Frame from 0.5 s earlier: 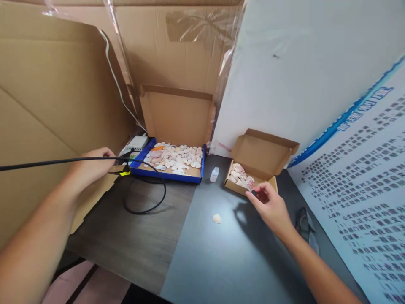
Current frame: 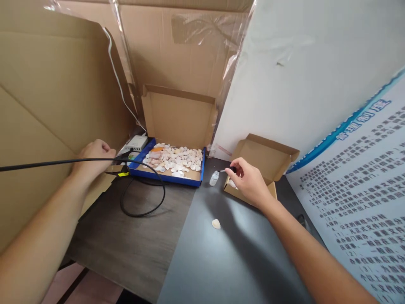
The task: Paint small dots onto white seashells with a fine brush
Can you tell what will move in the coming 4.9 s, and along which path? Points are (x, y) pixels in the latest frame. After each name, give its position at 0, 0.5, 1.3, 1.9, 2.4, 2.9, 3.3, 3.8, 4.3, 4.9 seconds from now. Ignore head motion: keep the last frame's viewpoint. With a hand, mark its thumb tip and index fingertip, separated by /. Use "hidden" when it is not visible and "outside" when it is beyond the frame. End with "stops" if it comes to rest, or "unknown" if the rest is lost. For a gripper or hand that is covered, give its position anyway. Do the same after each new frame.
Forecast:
fine brush with black cap handle: (229, 170) (217, 168) (214, 171) stops
black cable with yellow tag: (151, 167) (151, 170) (157, 172) (162, 176) stops
left hand: (112, 151)/(108, 151) (124, 154)/(123, 154) (133, 152)/(129, 153) (130, 155)/(131, 157) (131, 153)/(132, 157) (134, 156)/(133, 157) (132, 157)/(133, 156) (131, 156)/(133, 158) (132, 157)/(131, 158) (133, 154)/(132, 156)
right hand: (226, 170)/(230, 170) (212, 168)/(217, 169) (190, 149)/(195, 153) (128, 143)/(131, 138) unknown

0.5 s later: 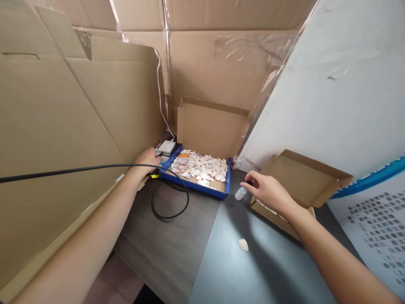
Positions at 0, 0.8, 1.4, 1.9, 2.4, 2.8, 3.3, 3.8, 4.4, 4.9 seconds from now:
black cable with yellow tag: (175, 174) (180, 176) (184, 181) (185, 181) (185, 181) stops
left hand: (159, 158)/(157, 158) (165, 156)/(161, 156) (163, 158)/(162, 160) (164, 157)/(163, 160) (165, 160)/(163, 161) (164, 161)/(164, 160) (163, 160)/(164, 162) (164, 161)/(162, 161) (165, 158)/(163, 159) (163, 151)/(162, 154)
right hand: (243, 183)/(248, 185) (224, 161)/(227, 165) (161, 147)/(163, 143) unknown

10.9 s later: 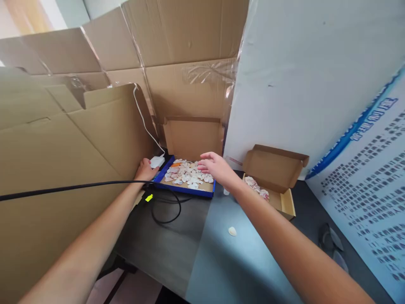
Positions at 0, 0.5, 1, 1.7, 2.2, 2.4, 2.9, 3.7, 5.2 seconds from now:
small white seashell: (232, 231) (232, 231) (232, 231) (232, 231) (232, 231) (232, 231) (235, 230) (232, 214) (228, 210)
black cable with yellow tag: (168, 189) (173, 184) (170, 185) (172, 186) (178, 180) stops
left hand: (158, 167)/(152, 163) (164, 167)/(157, 164) (160, 173)/(153, 168) (152, 173)/(149, 177) unknown
right hand: (200, 161)/(199, 158) (256, 197)/(254, 196) (264, 205)/(262, 208) (266, 208)/(263, 212) (267, 198)/(265, 201) (264, 194)/(261, 195) (268, 199)/(264, 199) (237, 214)/(235, 215) (232, 182)/(230, 180)

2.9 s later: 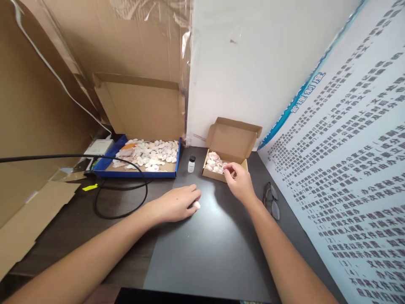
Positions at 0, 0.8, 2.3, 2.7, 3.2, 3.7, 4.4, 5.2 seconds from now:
small white seashell: (197, 205) (194, 191) (189, 188) (190, 188) (192, 196) (195, 199) stops
fine brush with black cap handle: (192, 159) (192, 159) (192, 157) (195, 151) stops
left hand: (196, 205)/(194, 206) (192, 195)/(193, 191) (190, 187)/(190, 183) (192, 188)/(188, 182) (193, 195)/(191, 194) (194, 199)/(194, 197) (194, 166)/(188, 162) (191, 168)/(188, 165)
right hand: (226, 170)/(223, 171) (198, 190)/(196, 191) (192, 159)/(191, 157) (195, 153)/(196, 151) (195, 152)/(197, 151) (193, 154)/(196, 153) (194, 154)/(194, 151) (193, 151)/(196, 151)

